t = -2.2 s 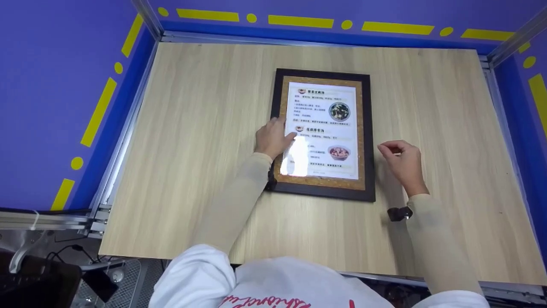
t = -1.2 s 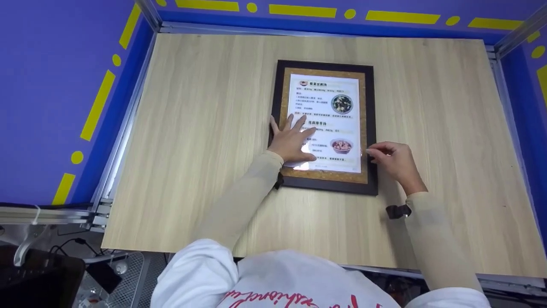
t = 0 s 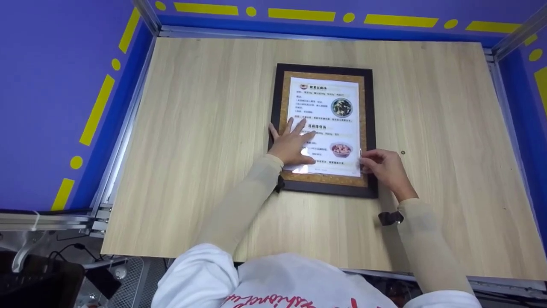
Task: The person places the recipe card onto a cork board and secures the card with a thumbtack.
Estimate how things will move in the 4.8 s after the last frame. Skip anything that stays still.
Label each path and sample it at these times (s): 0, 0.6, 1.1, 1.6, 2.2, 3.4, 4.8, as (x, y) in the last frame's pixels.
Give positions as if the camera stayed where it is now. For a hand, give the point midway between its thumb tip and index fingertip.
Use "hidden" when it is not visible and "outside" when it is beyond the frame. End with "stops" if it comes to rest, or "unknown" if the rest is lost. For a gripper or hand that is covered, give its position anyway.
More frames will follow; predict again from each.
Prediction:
small metal thumbtack: (360, 158) (360, 158) (359, 157) (358, 161) (353, 165) stops

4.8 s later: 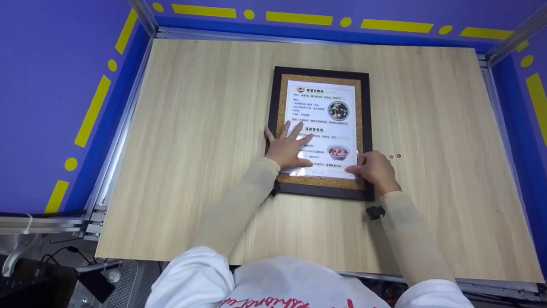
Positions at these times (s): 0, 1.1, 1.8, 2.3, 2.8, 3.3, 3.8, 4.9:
small metal thumbtack: (391, 157) (391, 157) (391, 157) (391, 157) (391, 157) (391, 157) (391, 157) (379, 150)
right hand: (356, 174) (355, 174) (354, 174) (353, 175) (361, 167) (390, 165) (396, 164) (382, 152)

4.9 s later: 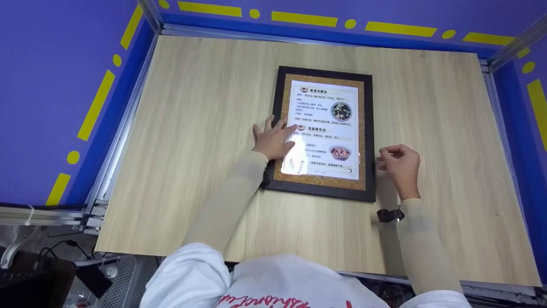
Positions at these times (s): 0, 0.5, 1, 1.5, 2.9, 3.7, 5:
small metal thumbtack: (381, 151) (363, 150) (353, 151) (339, 152) (288, 164) stops
right hand: (384, 153) (366, 154) (355, 155) (343, 157) (291, 168) stops

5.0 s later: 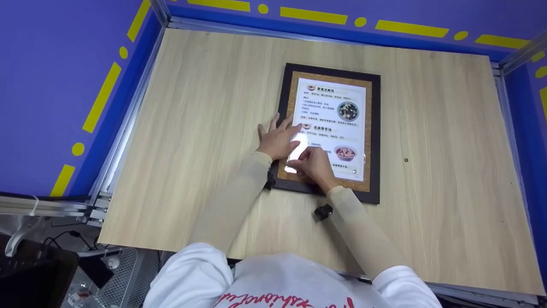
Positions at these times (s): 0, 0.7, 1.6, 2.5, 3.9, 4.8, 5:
right hand: (297, 167) (298, 166) (298, 167) (301, 166) (305, 161) (408, 157) (408, 161)

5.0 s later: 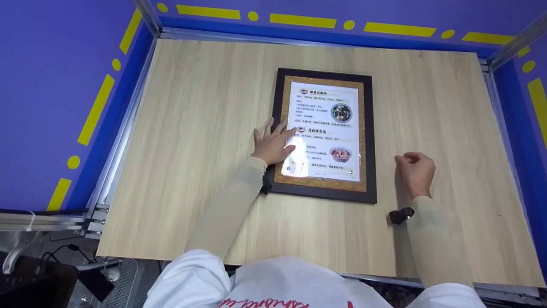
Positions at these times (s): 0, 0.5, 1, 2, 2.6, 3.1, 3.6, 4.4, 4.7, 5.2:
small metal thumbtack: (397, 157) (398, 154) (381, 130) (360, 105) (354, 97) (352, 93) stops
right hand: (403, 159) (402, 156) (384, 133) (363, 107) (357, 101) (356, 97) (354, 95) (352, 96) (351, 96) (354, 92)

